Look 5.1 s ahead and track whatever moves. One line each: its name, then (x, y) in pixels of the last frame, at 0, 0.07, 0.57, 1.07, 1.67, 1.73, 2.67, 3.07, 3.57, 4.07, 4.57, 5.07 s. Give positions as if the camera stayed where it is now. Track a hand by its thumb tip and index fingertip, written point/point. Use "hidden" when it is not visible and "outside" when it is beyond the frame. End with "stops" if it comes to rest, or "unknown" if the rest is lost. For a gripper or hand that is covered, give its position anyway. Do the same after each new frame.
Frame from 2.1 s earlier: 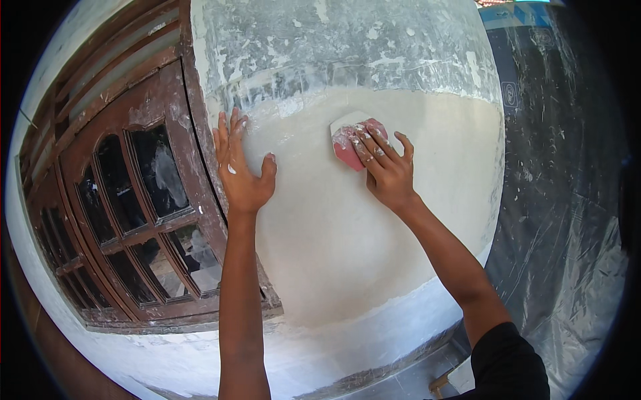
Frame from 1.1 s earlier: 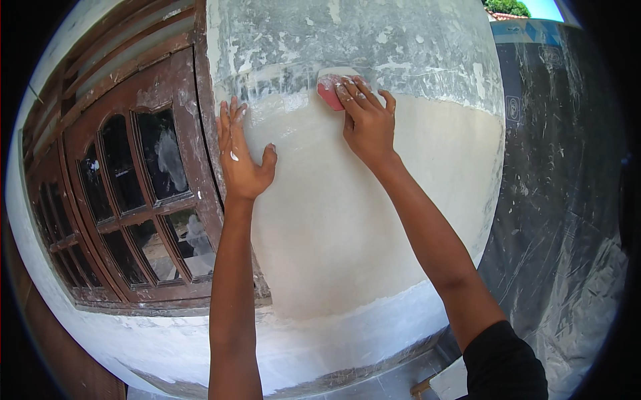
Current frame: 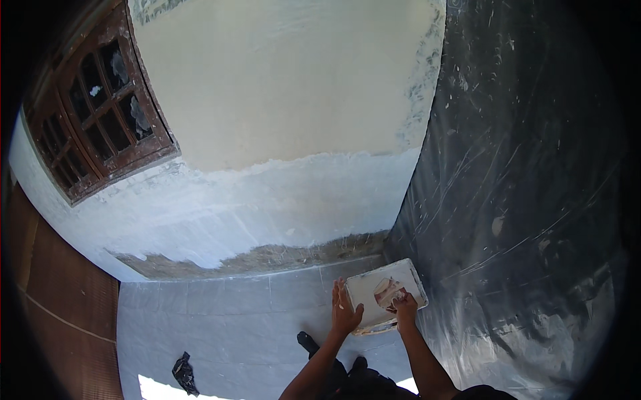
red plastic putty scraper: (389, 293) (389, 304) (398, 333) (392, 336) (399, 333) (399, 326) (395, 308) (379, 313) (370, 316) (388, 314) (360, 256) (250, 133)
left hand: (359, 305)/(342, 281) (363, 314)/(347, 290) (363, 337)/(353, 316) stops
right hand: (390, 297)/(393, 291) (391, 308)/(395, 301) (403, 336)/(402, 332) (395, 339)/(395, 336) (400, 339)/(402, 332) (400, 335)/(400, 326) (399, 309)/(395, 305) (385, 313)/(380, 312) (375, 317)/(370, 315) (395, 309)/(392, 303) (371, 261)/(368, 243) (255, 138)/(258, 123)

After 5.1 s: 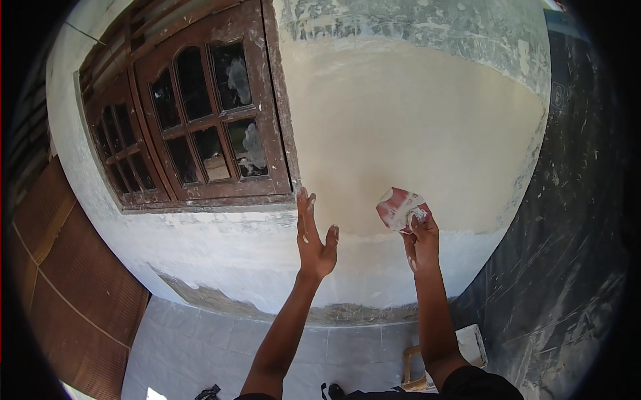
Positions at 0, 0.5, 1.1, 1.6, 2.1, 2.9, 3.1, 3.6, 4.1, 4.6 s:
red plastic putty scraper: (403, 210) (341, 64) (315, 57) (314, 45) (319, 42) (306, 33) (308, 72) (304, 73) (303, 70) (297, 59)
left hand: (333, 225)/(313, 196) (294, 126)/(272, 100) (303, 113)/(280, 86) (303, 118)/(285, 90) (302, 119)/(288, 91) (299, 122)/(288, 96) stops
right hand: (410, 218)/(410, 201) (352, 78)/(341, 62) (327, 69)/(306, 56) (325, 68)/(306, 47) (330, 67)/(312, 44) (319, 57)/(298, 35) (321, 87)/(299, 67) (313, 92)/(298, 67) (312, 90)/(293, 69) (311, 78)/(288, 60)

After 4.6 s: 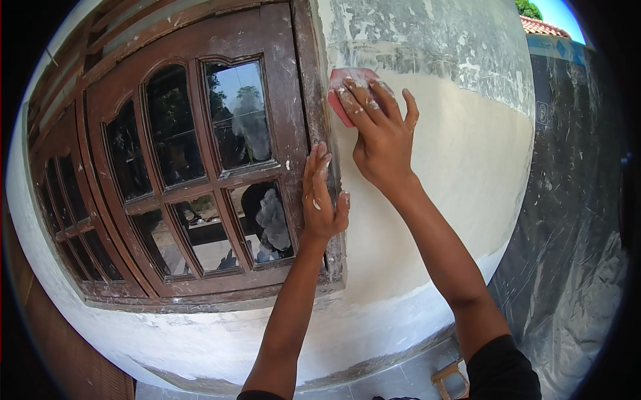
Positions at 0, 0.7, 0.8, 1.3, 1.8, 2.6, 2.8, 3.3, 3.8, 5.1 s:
red plastic putty scraper: (353, 94) (385, 61) (372, 90) (347, 111) (355, 145) (366, 130) (365, 126) (381, 97) (373, 120) (387, 117)
right hand: (368, 123)/(343, 94) (396, 86)/(386, 56) (376, 120)/(364, 87) (357, 137)/(336, 109) (363, 166)/(344, 142) (371, 157)/(353, 128) (373, 156)/(355, 126) (384, 133)/(369, 100) (381, 155)/(364, 123) (394, 152)/(384, 126)

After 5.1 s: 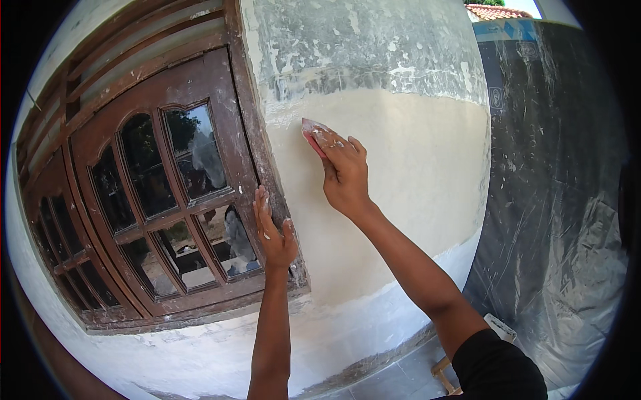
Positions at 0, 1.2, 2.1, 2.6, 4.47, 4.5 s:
red plastic putty scraper: (317, 137) (500, 372) (501, 383) (492, 362) (503, 358) (503, 357)
left hand: (285, 219)/(266, 196) (467, 391)/(456, 386) (466, 386)/(456, 378) (456, 388)/(452, 386) (463, 362)/(456, 361) (464, 361)/(456, 360)
right hand: (329, 167)/(314, 146) (502, 374)/(501, 366) (502, 388)/(502, 380) (493, 362)/(490, 358) (507, 357)/(504, 351) (507, 356)/(505, 351)

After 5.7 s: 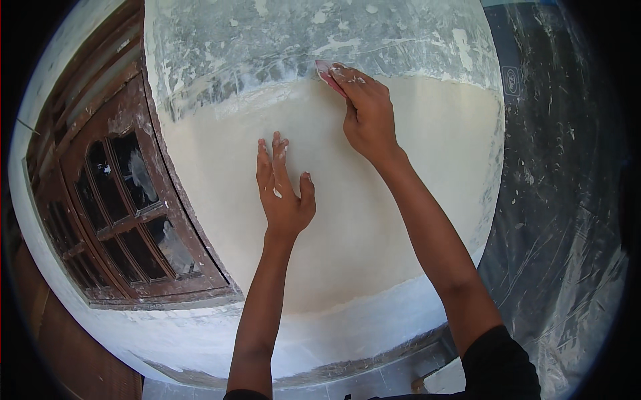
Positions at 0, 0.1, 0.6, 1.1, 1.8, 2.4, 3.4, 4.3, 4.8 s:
red plastic putty scraper: (332, 77) (327, 63) (334, 77) (334, 97) (351, 68) (358, 103) (355, 101) (341, 108) (364, 81)
left hand: (301, 172)/(283, 140) (290, 165)/(276, 133) (289, 162)/(277, 129) (297, 163)/(280, 131) (306, 173)/(289, 138) (306, 177)/(293, 142) (298, 174)/(285, 142) (293, 179)/(273, 146) (286, 186)/(262, 153)
right hand: (351, 98)/(334, 72) (344, 88)/(324, 64) (343, 100)/(324, 75) (341, 120)/(321, 92) (359, 94)/(339, 66) (366, 124)/(341, 98) (360, 119)/(339, 94) (351, 128)/(323, 107) (374, 98)/(358, 76)

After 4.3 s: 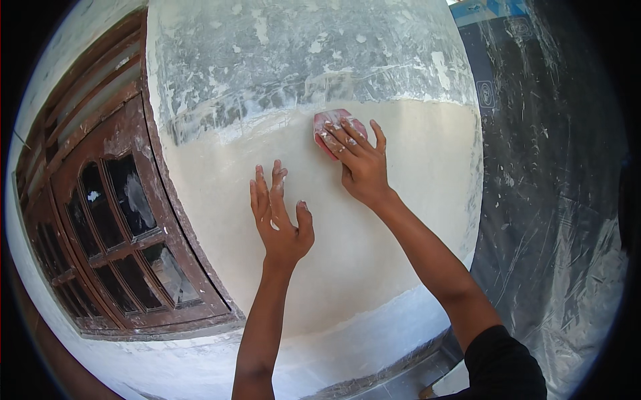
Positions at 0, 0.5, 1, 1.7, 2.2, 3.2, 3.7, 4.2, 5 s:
red plastic putty scraper: (338, 132) (357, 106) (367, 103) (370, 131) (460, 323) outside outside outside (493, 390)
left hand: (298, 201)/(279, 169) (291, 208)/(268, 176) (290, 204)/(271, 173) (329, 221)/(318, 192) (435, 345)/(428, 329) outside outside outside outside
right hand: (347, 151)/(322, 131) (366, 122)/(352, 102) (372, 122)/(357, 101) (379, 152)/(364, 129) (468, 323)/(465, 314) outside outside/(482, 399) outside (495, 392)/(495, 385)

